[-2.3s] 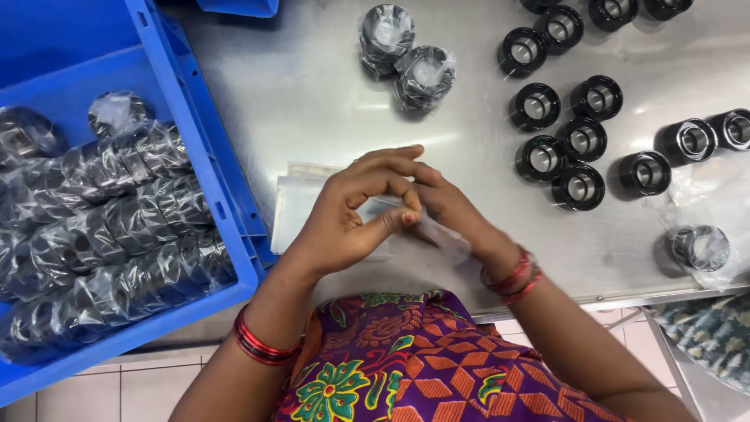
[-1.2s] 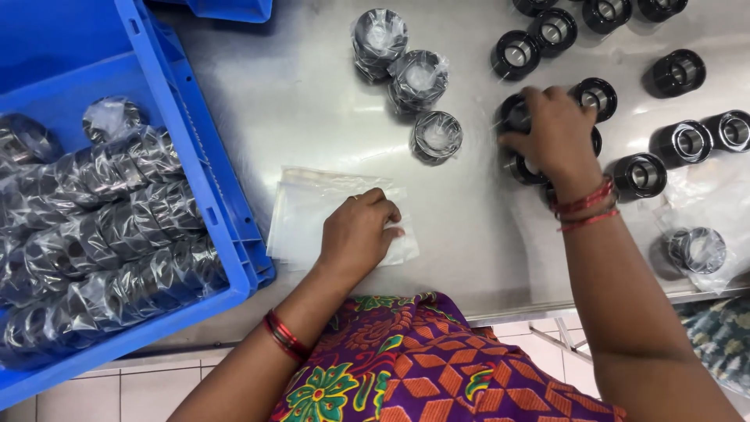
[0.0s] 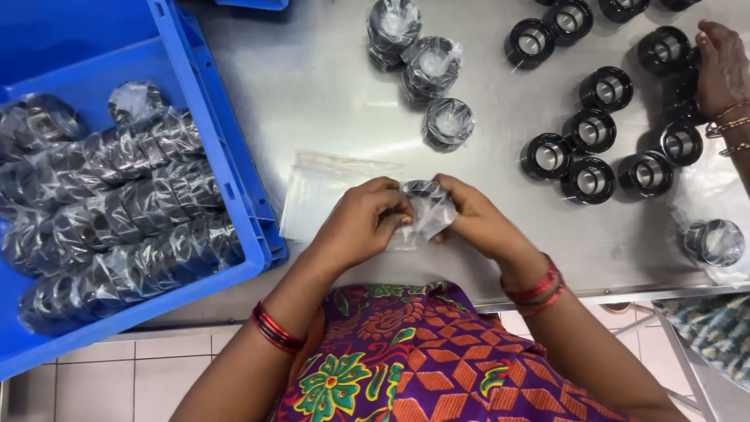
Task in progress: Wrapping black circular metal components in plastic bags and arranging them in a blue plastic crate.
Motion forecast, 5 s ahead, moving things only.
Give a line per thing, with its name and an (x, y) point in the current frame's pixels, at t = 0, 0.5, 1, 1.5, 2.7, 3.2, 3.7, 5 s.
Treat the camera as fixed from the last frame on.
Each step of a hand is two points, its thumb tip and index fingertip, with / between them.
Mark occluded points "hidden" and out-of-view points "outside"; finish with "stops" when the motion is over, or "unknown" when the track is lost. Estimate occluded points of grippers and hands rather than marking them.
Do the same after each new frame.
black metal ring: (424, 204) (456, 119) (454, 121) (454, 121) hidden hidden hidden hidden
black metal ring: (546, 156) (546, 156) (535, 183) (427, 212) (455, 118) (468, 113) (457, 108) (457, 108)
black metal ring: (529, 43) (529, 43) (529, 43) (529, 43) (529, 43) (529, 43) (525, 113) (449, 220)
small clear plastic bag: (424, 216) (456, 119) (454, 121) (454, 121) hidden hidden hidden hidden
small clear plastic bag: hidden hidden (409, 211) (411, 221) (455, 118) (468, 113) (457, 108) (457, 108)
left hand: (405, 221)/(405, 211) (410, 219)/(411, 212) (415, 205)/(409, 205) (412, 210)/(410, 206) (411, 213)/(409, 197) (408, 235)/(408, 232) (411, 222)/(409, 220) (430, 242)/(428, 232)
right hand: (427, 214)/(427, 206) (445, 144)/(468, 120) (530, 218)/(528, 158) (443, 212)/(439, 183) (477, 134)/(472, 116) (455, 163)/(484, 66) (523, 144)/(523, 90) (444, 228)/(435, 224)

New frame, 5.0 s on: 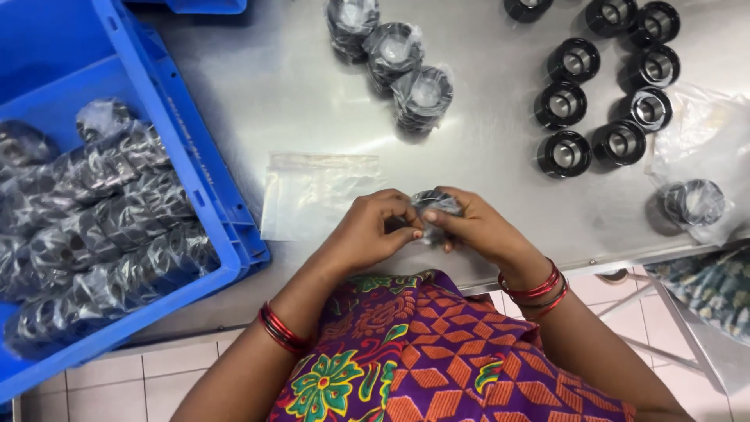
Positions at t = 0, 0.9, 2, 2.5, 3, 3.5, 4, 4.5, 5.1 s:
black metal ring: (435, 211) (484, 127) (484, 127) hidden hidden hidden hidden hidden hidden
black metal ring: (564, 155) (452, 215) (486, 162) (488, 122) (488, 122) (488, 122) (488, 122) hidden hidden
black metal ring: (561, 104) (561, 104) (561, 104) (572, 112) (445, 211) (426, 204) (494, 162) (501, 114) (501, 114)
black metal ring: (574, 61) (574, 61) (574, 61) (574, 61) (574, 61) (574, 61) (574, 61) (581, 77) (472, 216)
left hand: (418, 235)/(415, 225) (404, 215)/(402, 210) (408, 219)/(407, 200) (404, 207)/(403, 206) (415, 207)/(413, 203) (411, 249)/(411, 235) (421, 215)/(425, 191) (386, 213)/(382, 211) (409, 207)/(407, 202)
right hand: (432, 220)/(423, 216) (454, 239)/(446, 195) (476, 170)/(481, 152) (538, 124)/(595, 85) (436, 214)/(452, 185) (412, 218)/(416, 188) (484, 167)/(483, 151) (579, 93)/(579, 36) (471, 242)/(459, 184)

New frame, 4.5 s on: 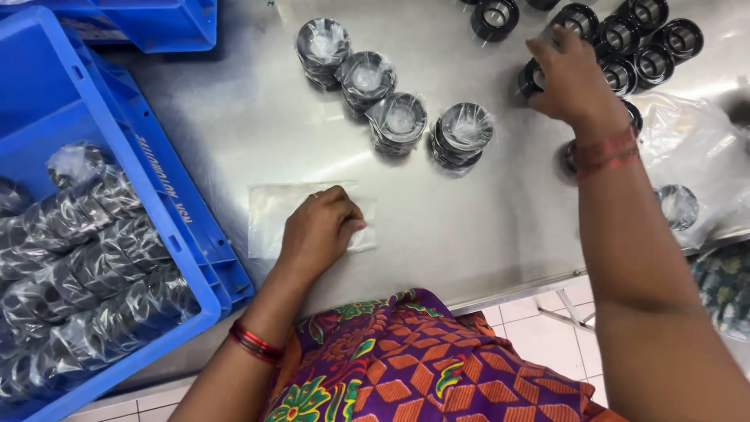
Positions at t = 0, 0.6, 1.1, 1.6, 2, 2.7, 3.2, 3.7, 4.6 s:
black metal ring: (536, 79) (437, 222) (382, 218) (400, 232) (433, 177) (417, 174) (417, 174) (417, 174) hidden
black metal ring: (574, 158) (574, 158) (574, 158) (574, 158) (574, 158) (500, 191) (355, 241) (384, 244) (383, 212)
left hand: (362, 223)/(357, 222) (384, 216)/(382, 210) (382, 225)/(380, 221) (385, 248)/(381, 241) (365, 214)/(366, 204) (380, 231)/(380, 223) (380, 236)/(376, 234) (383, 265)/(385, 256) (370, 271)/(370, 245)
right hand: (542, 92)/(535, 38) (444, 247)/(430, 189) (374, 230)/(368, 200) (404, 221)/(403, 235) (457, 213)/(436, 165) (488, 218)/(509, 156) (416, 277)/(395, 217) (416, 257)/(385, 243) (389, 227)/(395, 176)

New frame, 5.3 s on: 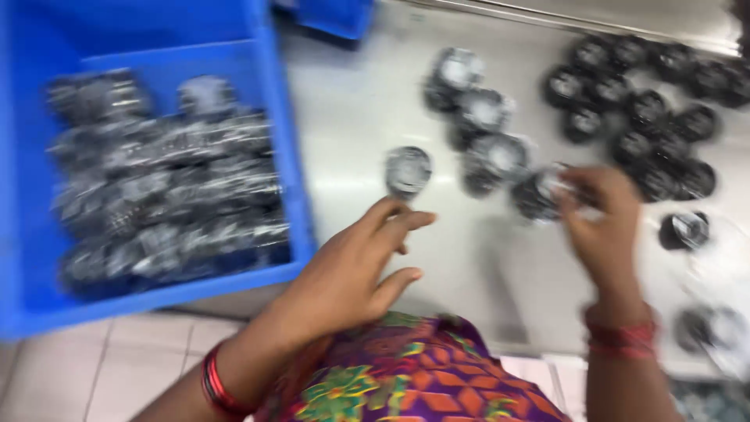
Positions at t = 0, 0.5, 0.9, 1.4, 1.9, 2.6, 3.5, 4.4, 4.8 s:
stack of wrapped black rings: (454, 77) (454, 77) (454, 77) (454, 77) (454, 77) (454, 77) (494, 100) (405, 12) (266, 23)
stack of wrapped black rings: (478, 118) (478, 118) (478, 118) (478, 118) (478, 118) (478, 118) hidden (385, 27) (255, 30)
wrapped black ring: (205, 96) (205, 96) (216, 102) (218, 91) (161, 111) hidden (141, 108) (141, 108) hidden
left hand: (415, 274)/(426, 214) (140, 107)/(137, 83) (152, 115)/(151, 79) (171, 107)/(165, 85) (136, 27)/(139, 63) (161, 89)/(162, 89) (496, 86)/(502, 78) (407, 34)/outside outside
right hand: (558, 191)/(568, 178) (275, 95)/(260, 87) (227, 108)/(210, 82) (215, 100)/(219, 65) (179, 124)/(171, 92) (181, 127)/(157, 95) (483, 134)/(509, 84) (411, 66)/outside (274, 52)/outside

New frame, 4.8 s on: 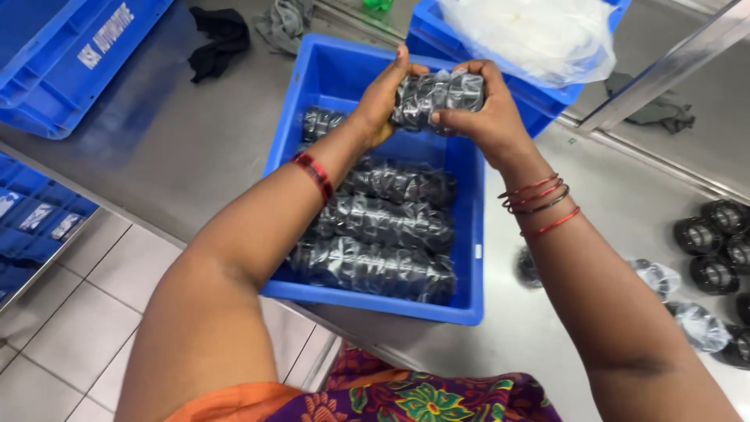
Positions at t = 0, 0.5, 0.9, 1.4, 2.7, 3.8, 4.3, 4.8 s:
black metal ring: (530, 267) (530, 267) (530, 267) (530, 267) (524, 246) (429, 133) (434, 144) (428, 142)
stack of wrapped black rings: (438, 98) (447, 110) (436, 141) (424, 146) (387, 134) (380, 135) (382, 134) (385, 145)
stack of wrapped black rings: (438, 98) (447, 109) (436, 141) (423, 146) (386, 134) (380, 135) (382, 134) (385, 145)
left hand: (402, 47)/(427, 68) (434, 69)/(444, 81) (447, 72)/(437, 112) (408, 74)/(388, 108) (417, 162)/(427, 126) (422, 163)/(426, 120) (427, 167)/(430, 125) (418, 168)/(426, 134)
right hand: (439, 116)/(458, 69) (438, 121)/(461, 77) (448, 103)/(438, 114) (443, 104)/(461, 123) (510, 264)/(513, 234) (447, 153)/(430, 108) (505, 152)/(498, 122) (602, 332)/(601, 315)

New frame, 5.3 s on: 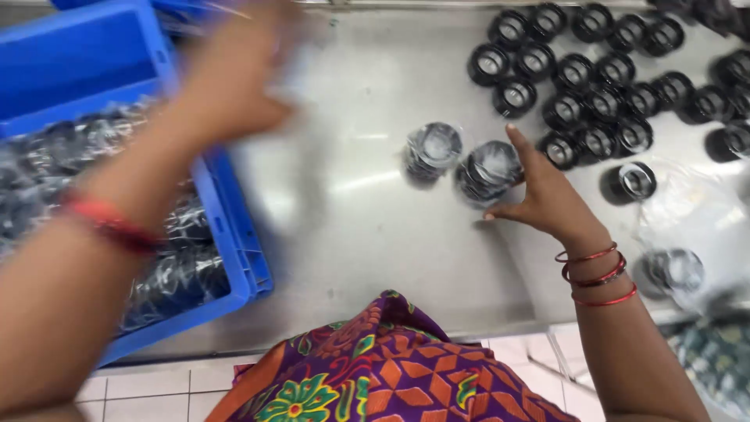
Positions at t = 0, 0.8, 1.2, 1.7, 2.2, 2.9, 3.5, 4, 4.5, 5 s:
black metal ring: (165, 128) (194, 152) hidden hidden hidden hidden hidden hidden hidden hidden
bundle of clear plastic bags: hidden hidden hidden hidden hidden hidden hidden outside outside (294, 174)
left hand: (290, 106)/(289, 23) (369, 186)/(385, 91) (186, 195)/(171, 170) (130, 185)/(118, 161) (131, 173)/(120, 152) (133, 165)/(123, 142) (213, 9)/outside outside outside (277, 174)/(275, 136)
right hand: (487, 218)/(510, 128) (431, 182)/(410, 105) outside outside outside outside outside outside (260, 22)/(254, 23) (397, 151)/(353, 108)

